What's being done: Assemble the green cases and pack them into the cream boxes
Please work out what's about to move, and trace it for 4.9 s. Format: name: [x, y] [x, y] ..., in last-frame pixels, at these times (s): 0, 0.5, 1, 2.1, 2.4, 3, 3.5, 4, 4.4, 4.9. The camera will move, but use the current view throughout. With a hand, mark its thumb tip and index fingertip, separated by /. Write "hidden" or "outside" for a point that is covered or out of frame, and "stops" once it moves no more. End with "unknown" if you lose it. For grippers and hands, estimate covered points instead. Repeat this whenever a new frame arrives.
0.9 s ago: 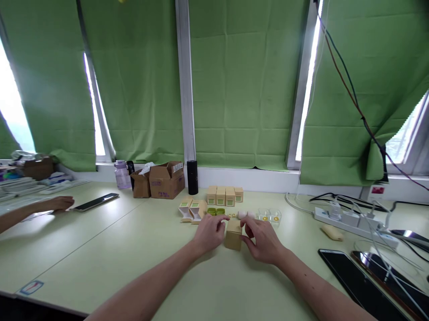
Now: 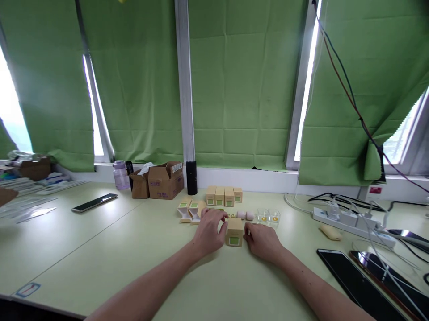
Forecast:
cream box with green label: [235, 233] [239, 233] [244, 197] [242, 201] [241, 201] [238, 200] stops
green square case: [221, 210] [221, 210] [221, 210] [221, 210] [221, 210] [221, 210] [221, 210] [221, 210] [221, 212] [229, 216]
left hand: [225, 223]/[228, 222] [236, 237]/[244, 223] [242, 199]/[248, 189] [219, 222]/[224, 221] [215, 228]/[219, 227] [214, 229]/[218, 229] [213, 226]/[217, 225] [217, 217]/[219, 206] [219, 219]/[223, 208] [226, 224]/[232, 207]
right hand: [249, 235]/[248, 236] [250, 236]/[248, 235] [249, 235]/[248, 235] [253, 214]/[247, 212] [248, 209]/[243, 209] [242, 204]/[241, 202] [244, 205]/[240, 203] [235, 225]/[233, 224] [236, 235]/[233, 233] [240, 229]/[238, 217]

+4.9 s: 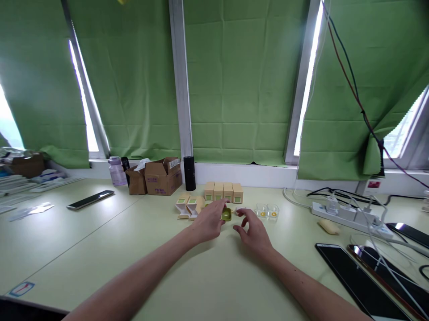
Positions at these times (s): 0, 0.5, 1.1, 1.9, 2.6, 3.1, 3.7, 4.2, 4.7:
green square case: [227, 214] [229, 222] [231, 222] [231, 219] [231, 217] [232, 223] [221, 211] stops
left hand: [223, 222]/[230, 204] [226, 230]/[228, 213] [228, 230]/[227, 217] [225, 223]/[226, 219] [223, 217]/[222, 228] [226, 228]/[232, 214] [221, 219]/[219, 205] stops
right hand: [238, 226]/[236, 214] [236, 232]/[232, 216] [238, 230]/[233, 215] [238, 222]/[236, 212] [234, 225]/[233, 212] [233, 223]/[230, 218] [239, 226]/[233, 225] [235, 222]/[230, 218] [236, 231]/[231, 234]

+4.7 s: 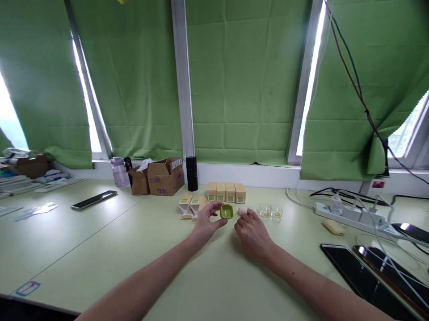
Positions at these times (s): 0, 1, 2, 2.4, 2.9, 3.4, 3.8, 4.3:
green square case: [227, 211] [233, 218] [236, 221] [237, 224] [236, 226] [236, 227] [237, 225] [239, 222]
left hand: [227, 221]/[224, 206] [233, 228]/[230, 211] [234, 231]/[234, 215] [237, 235]/[238, 218] [239, 236]/[239, 219] [240, 237]/[240, 220] [237, 233]/[238, 216] [238, 233]/[236, 214]
right hand: [241, 231]/[236, 234] [248, 211]/[246, 221] [244, 223]/[241, 220] [246, 225]/[239, 223] [245, 225]/[240, 227] [245, 226]/[241, 232] [246, 229]/[237, 222] [245, 230]/[237, 214]

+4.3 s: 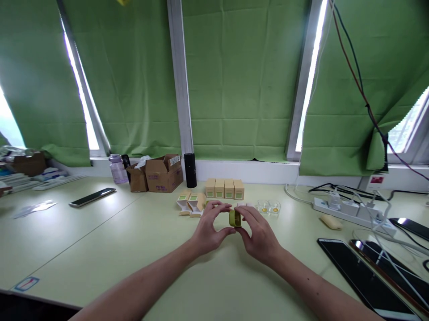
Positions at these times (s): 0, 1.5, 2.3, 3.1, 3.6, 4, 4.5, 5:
left hand: [234, 228]/[232, 209] [229, 219]/[228, 224] [228, 218]/[227, 223] [227, 217]/[225, 223] [224, 218]/[226, 211] [232, 227]/[233, 210] stops
right hand: [241, 226]/[233, 210] [240, 226]/[234, 213] [240, 226]/[235, 213] [240, 225]/[236, 212] [243, 226]/[235, 209] [241, 226]/[233, 220] stops

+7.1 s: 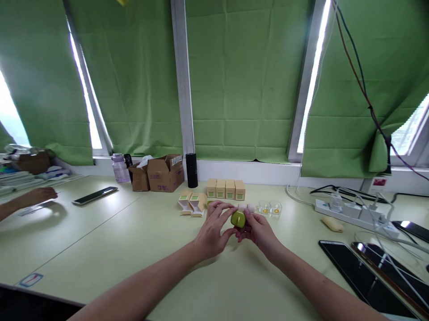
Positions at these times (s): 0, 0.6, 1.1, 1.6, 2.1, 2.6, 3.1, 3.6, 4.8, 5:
green square case: [238, 219] [237, 221] [231, 215] [225, 210] [224, 209] [223, 208] [224, 209] [226, 211] [229, 216] [230, 217]
small pale yellow loop: [239, 218] [231, 216] [224, 217] hidden hidden hidden hidden hidden [222, 214] [223, 215]
pinkish-white rounded insert: [251, 208] [251, 208] [251, 208] [251, 208] [247, 205] [243, 202] [240, 212] [243, 215] [237, 217] [238, 218]
left hand: [234, 227]/[239, 209] [238, 229]/[238, 213] [235, 225]/[230, 209] [230, 221]/[222, 205] [230, 220]/[221, 204] [227, 218]/[219, 203] [228, 220]/[220, 203] [229, 222]/[223, 205] [228, 225]/[230, 209] [229, 225]/[232, 209]
right hand: [244, 208]/[238, 222] [247, 208]/[240, 227] [246, 209]/[245, 222] [249, 220]/[246, 219] [254, 211]/[249, 211] [246, 200]/[241, 203] [243, 212]/[241, 209] [238, 218]/[240, 209] [235, 217]/[234, 219] [235, 217]/[234, 221]

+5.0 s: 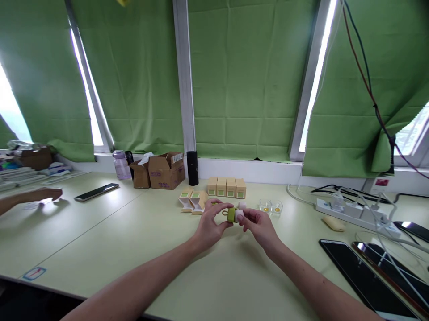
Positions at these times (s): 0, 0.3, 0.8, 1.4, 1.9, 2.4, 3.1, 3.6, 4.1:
green square case: [231, 215] [232, 216] [234, 216] [233, 211] [233, 205] [231, 211] stops
left hand: [230, 223]/[233, 207] [232, 223]/[234, 208] [234, 223]/[235, 208] [235, 221]/[235, 203] [232, 213]/[233, 198] [236, 216]/[239, 207] stops
right hand: [236, 214]/[236, 219] [236, 213]/[235, 217] [238, 212]/[236, 207] [238, 210]/[239, 211] [236, 216]/[239, 210] [239, 220]/[232, 211] stops

